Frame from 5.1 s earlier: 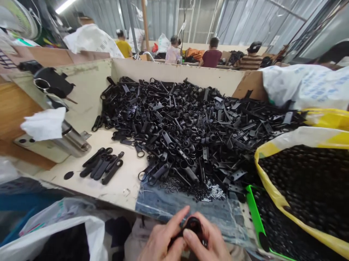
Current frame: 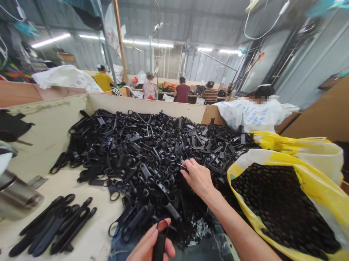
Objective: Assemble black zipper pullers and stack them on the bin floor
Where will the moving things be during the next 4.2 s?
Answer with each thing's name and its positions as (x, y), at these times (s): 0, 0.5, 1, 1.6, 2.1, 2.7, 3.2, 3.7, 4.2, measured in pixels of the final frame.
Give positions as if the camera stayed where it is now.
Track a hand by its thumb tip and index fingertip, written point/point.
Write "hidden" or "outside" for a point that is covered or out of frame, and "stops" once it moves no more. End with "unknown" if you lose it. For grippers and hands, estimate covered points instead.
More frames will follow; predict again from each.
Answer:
black ring-ended zipper puller: (153, 250) outside outside outside outside outside outside outside outside
thin metal pin tool: (181, 165) (194, 165) hidden hidden hidden hidden hidden hidden outside
right hand: (185, 169)/(184, 167) (192, 171)/(190, 165) (183, 257)/(172, 252) outside outside outside/(184, 257) outside outside outside

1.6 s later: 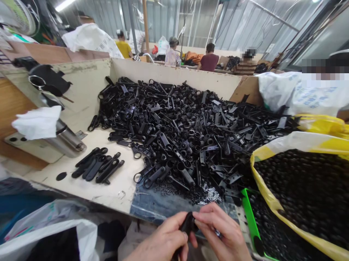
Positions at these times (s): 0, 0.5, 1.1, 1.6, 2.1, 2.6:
black ring-ended zipper puller: (185, 231) (186, 223) (190, 231) (170, 223) (171, 225) (152, 212)
left hand: (185, 241)/(195, 236) (194, 222)/(194, 220) (192, 233)/(199, 221) (179, 228)/(178, 224) (180, 226)/(176, 221) (164, 209)/(162, 210)
right hand: (199, 219)/(192, 218) (198, 217)/(194, 216) (196, 226)/(193, 207) (180, 208)/(171, 206) (177, 220)/(170, 209) (192, 215)/(186, 212)

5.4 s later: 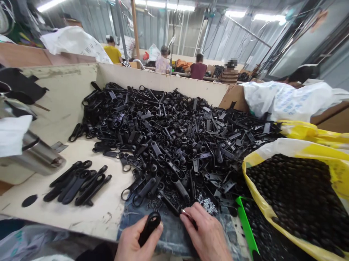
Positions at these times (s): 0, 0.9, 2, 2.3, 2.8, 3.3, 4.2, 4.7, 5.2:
black ring-ended zipper puller: hidden (155, 233) (167, 232) (168, 234) (167, 231) (165, 229) (164, 228) (161, 221) (158, 212)
right hand: (183, 213)/(182, 219) (177, 230)/(172, 233) (178, 232)/(174, 231) (177, 231)/(174, 233) (179, 247)/(169, 235) (177, 241)/(169, 241) (179, 247)/(171, 242) unknown

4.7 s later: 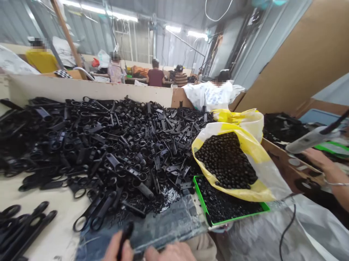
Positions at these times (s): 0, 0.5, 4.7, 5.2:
black ring-ended zipper puller: (128, 233) (120, 226) hidden hidden

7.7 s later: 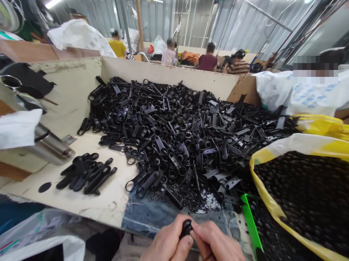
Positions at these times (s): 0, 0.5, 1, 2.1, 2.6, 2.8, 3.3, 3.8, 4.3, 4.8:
black ring-ended zipper puller: (185, 231) (185, 247) (187, 248) (153, 238) (69, 187) (73, 174) (74, 176) (79, 202) (147, 232) (174, 222)
thin metal pin tool: hidden hidden hidden hidden hidden hidden hidden hidden (172, 206) (202, 218)
left hand: (190, 234)/(193, 224) (196, 258)/(199, 242) (185, 252)/(193, 236) (159, 235)/(154, 222) (86, 181)/(82, 183) (81, 170)/(72, 172) (84, 176)/(74, 180) (88, 179)/(90, 194) (158, 216)/(159, 216) (170, 220)/(177, 221)

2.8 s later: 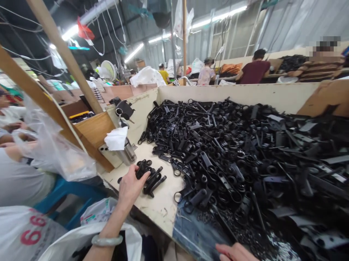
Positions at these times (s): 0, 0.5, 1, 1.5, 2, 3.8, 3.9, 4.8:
black ring-ended zipper puller: (141, 172) (141, 174) (149, 195) (203, 248) (229, 254) (223, 256) (227, 259) (223, 253)
thin metal pin tool: hidden hidden hidden (227, 232) outside hidden hidden hidden
left hand: (146, 170)/(140, 170) (147, 176)/(140, 177) (156, 179)/(153, 191) (216, 235)/(212, 237) (223, 248)/(234, 254) (242, 249)/(232, 259) outside/(238, 259) outside/(230, 256)

